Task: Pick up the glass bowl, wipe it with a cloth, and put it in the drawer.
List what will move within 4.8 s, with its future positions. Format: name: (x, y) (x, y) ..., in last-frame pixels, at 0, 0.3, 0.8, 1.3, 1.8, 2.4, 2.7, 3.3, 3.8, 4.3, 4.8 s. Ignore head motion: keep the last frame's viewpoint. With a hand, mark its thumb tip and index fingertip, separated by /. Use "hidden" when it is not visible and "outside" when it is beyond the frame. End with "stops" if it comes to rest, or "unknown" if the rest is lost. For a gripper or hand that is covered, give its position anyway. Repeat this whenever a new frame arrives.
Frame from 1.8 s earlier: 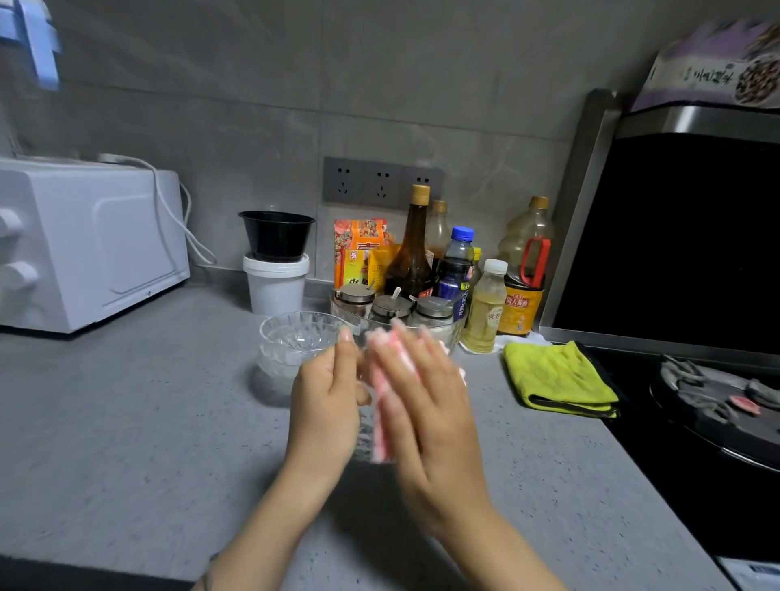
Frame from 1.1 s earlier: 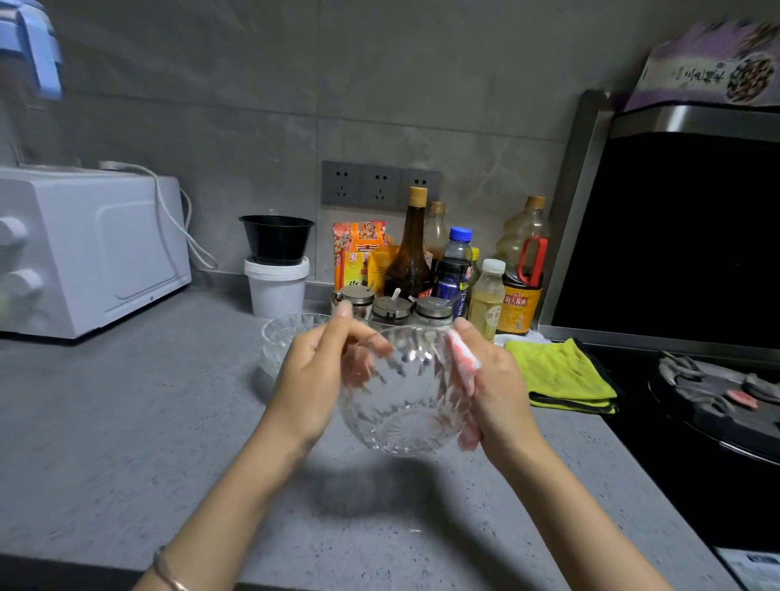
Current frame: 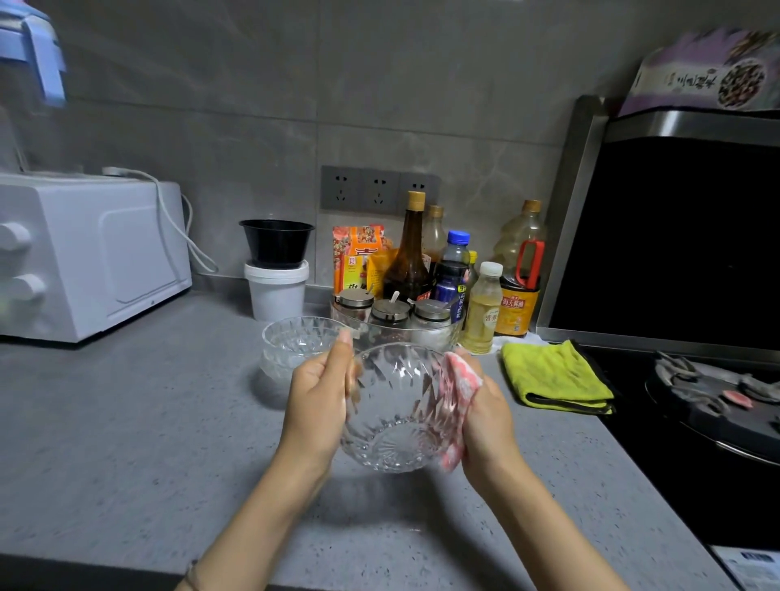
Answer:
clear patterned glass bowl: (397, 407) (402, 408) (378, 431) (404, 396) (389, 394) (408, 392) (412, 390) (415, 392) (417, 394) (407, 406) (406, 408)
pink and white striped cloth: (461, 396) (453, 381) (385, 382) (469, 379) (421, 380) (473, 394) (481, 368) (391, 387) (481, 397) (455, 383) (437, 371)
left hand: (344, 331)/(349, 391) (382, 322)/(386, 396) (372, 324)/(397, 372) (351, 313)/(375, 365) (357, 316)/(360, 380) (356, 312)/(375, 346) (354, 301)/(391, 356) (376, 315)/(418, 359) (362, 314)/(382, 368) (375, 314)/(367, 382) (379, 324)/(393, 379)
right hand: (445, 350)/(420, 373) (446, 325)/(433, 387) (393, 370)/(379, 327) (465, 329)/(434, 368) (428, 383)/(421, 327) (461, 356)/(438, 348) (469, 320)/(444, 360) (399, 386)/(386, 326) (466, 358)/(445, 353) (470, 358)/(423, 347) (447, 341)/(412, 325)

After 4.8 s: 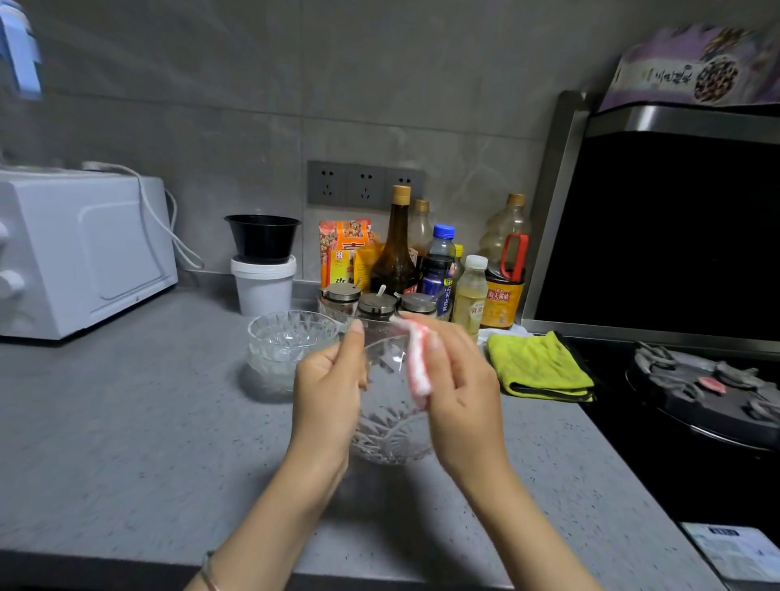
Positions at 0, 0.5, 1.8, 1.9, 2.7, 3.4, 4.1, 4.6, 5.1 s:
clear patterned glass bowl: (388, 396) (400, 399) (369, 368) (375, 363) (379, 387) (377, 379) (380, 387) (386, 394) (380, 403)
pink and white striped cloth: (417, 359) (473, 390) (396, 393) (377, 406) (402, 395) (379, 414) (374, 422) (377, 433) (386, 442)
left hand: (361, 315)/(375, 368) (330, 362)/(387, 388) (358, 387)/(362, 344) (363, 387)/(367, 357) (352, 359)/(372, 349) (370, 382)/(374, 367) (356, 373)/(366, 370) (361, 376)/(377, 367) (353, 378)/(369, 355)
right hand: (426, 329)/(393, 315) (487, 342)/(452, 377) (392, 437)/(391, 426) (371, 446)/(365, 442) (411, 438)/(400, 411) (393, 459)/(410, 444) (376, 441)/(393, 444) (383, 460)/(402, 465) (393, 478)/(400, 472)

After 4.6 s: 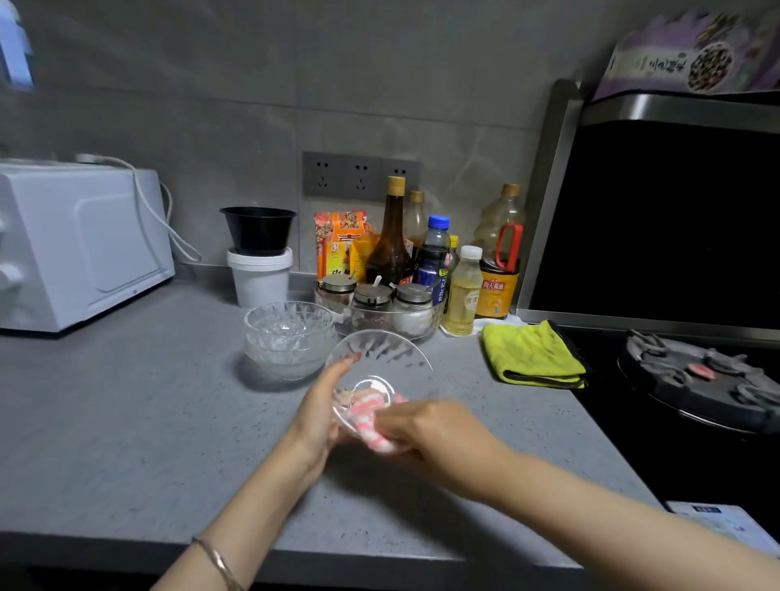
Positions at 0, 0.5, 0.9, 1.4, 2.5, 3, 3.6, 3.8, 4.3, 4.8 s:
clear patterned glass bowl: (380, 380) (375, 390) (378, 405) (380, 384) (375, 397) (363, 399) (367, 366) (364, 375) (375, 395) (407, 422)
pink and white striped cloth: (372, 418) (382, 426) (402, 378) (368, 409) (447, 345) (385, 382) (392, 377) (392, 363) (392, 362) (446, 439)
left hand: (356, 363)/(372, 354) (348, 365)/(363, 343) (362, 383)/(382, 367) (346, 362)/(369, 343) (319, 349)/(357, 353) (327, 346)/(357, 365) (322, 326)/(351, 353) (330, 330)/(357, 345) (353, 334)/(379, 347) (364, 365)/(381, 372)
right hand: (377, 443)/(396, 448) (387, 461)/(394, 455) (424, 442)/(377, 396) (371, 442)/(359, 417) (413, 358)/(409, 342) (365, 401)/(371, 332) (367, 413)/(371, 356) (379, 390)/(378, 332) (391, 355)/(372, 323) (450, 398)/(438, 393)

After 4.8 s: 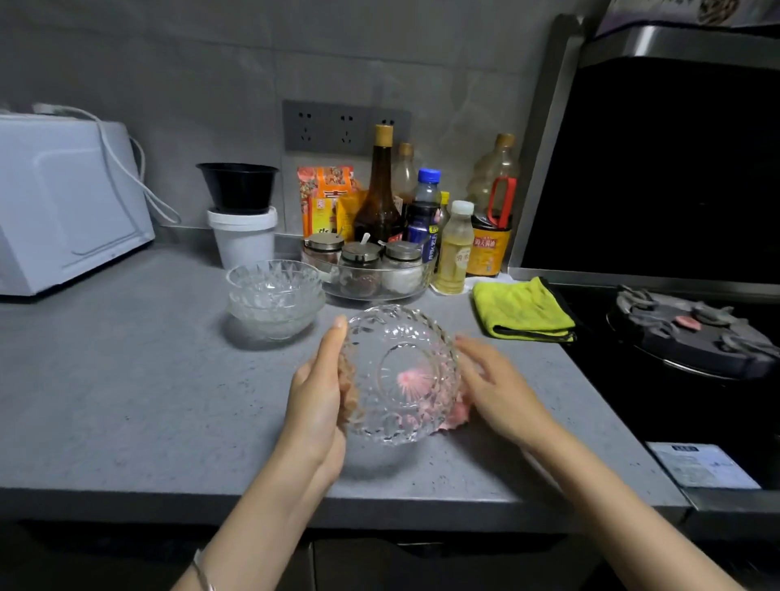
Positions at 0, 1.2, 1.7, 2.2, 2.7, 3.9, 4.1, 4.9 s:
clear patterned glass bowl: (397, 374) outside outside outside outside hidden hidden hidden
left hand: (353, 317)/(371, 326) outside outside outside outside (489, 377)/(472, 349) (425, 382)/(412, 353) (423, 356)/(429, 353)
right hand: (442, 351)/(430, 347) outside outside outside outside (550, 381)/(542, 374) (461, 374)/(469, 370) (436, 360)/(455, 322)

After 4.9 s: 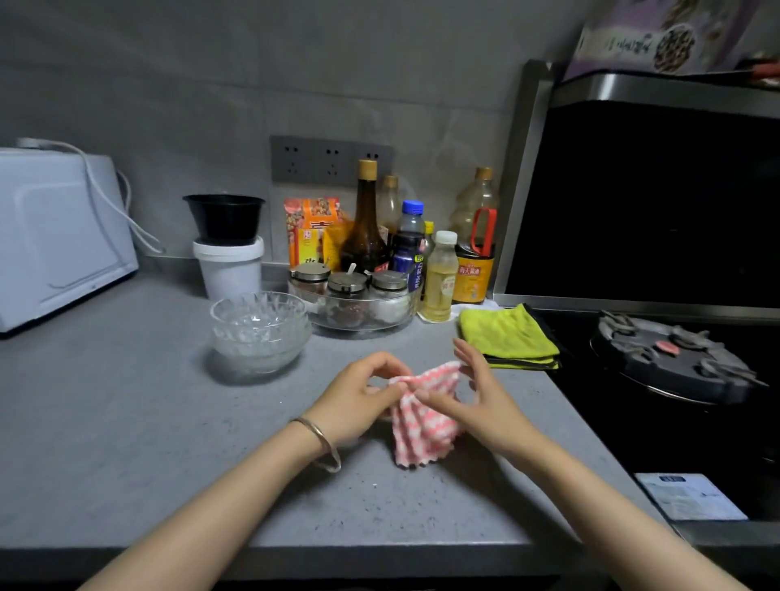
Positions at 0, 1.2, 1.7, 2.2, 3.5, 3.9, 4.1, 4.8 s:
pink and white striped cloth: (424, 414) (416, 366) (378, 334) (305, 356) (326, 341) (323, 356) (353, 346) (360, 349)
clear patterned glass bowl: (260, 324) (303, 301) (344, 357) (286, 380) (317, 405) (305, 412) (325, 389) (327, 384)
left hand: (404, 387)/(410, 384) (268, 253)/(272, 299) (300, 282)/(327, 337) (249, 307)/(278, 355) (295, 321)/(320, 344) (284, 328)/(310, 353) (283, 321)/(279, 369) (295, 312)/(285, 368)
right hand: (416, 391)/(435, 350) (420, 324)/(395, 325) (366, 347)/(359, 297) (295, 343)/(277, 298) (310, 356)/(301, 322) (298, 383)/(292, 336) (346, 320)/(315, 328) (357, 333)/(330, 316)

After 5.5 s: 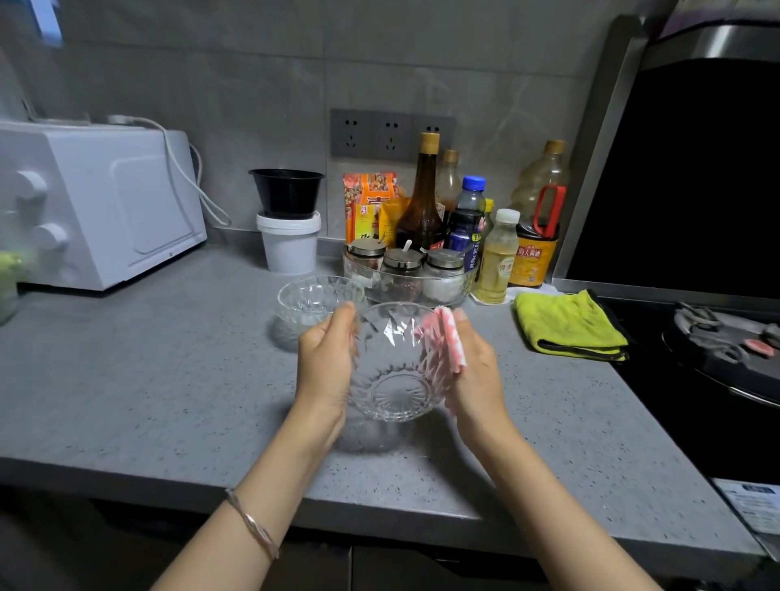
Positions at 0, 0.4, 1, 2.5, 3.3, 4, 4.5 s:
pink and white striped cloth: (448, 341) (436, 331) (440, 314) (482, 336) (420, 318) (495, 317) (415, 344)
clear patterned glass bowl: (397, 362) (400, 362) (404, 350) (420, 347) (391, 364) (431, 327) (404, 345)
left hand: (360, 296)/(365, 308) (379, 283)/(365, 349) (369, 277)/(380, 315) (371, 276)/(385, 302) (394, 285)/(413, 305) (373, 289)/(416, 320) (385, 305)/(406, 297)
right hand: (447, 311)/(414, 333) (441, 296)/(409, 322) (450, 289)/(414, 274) (476, 300)/(452, 326) (415, 330)/(405, 283) (516, 283)/(471, 304) (414, 333)/(415, 329)

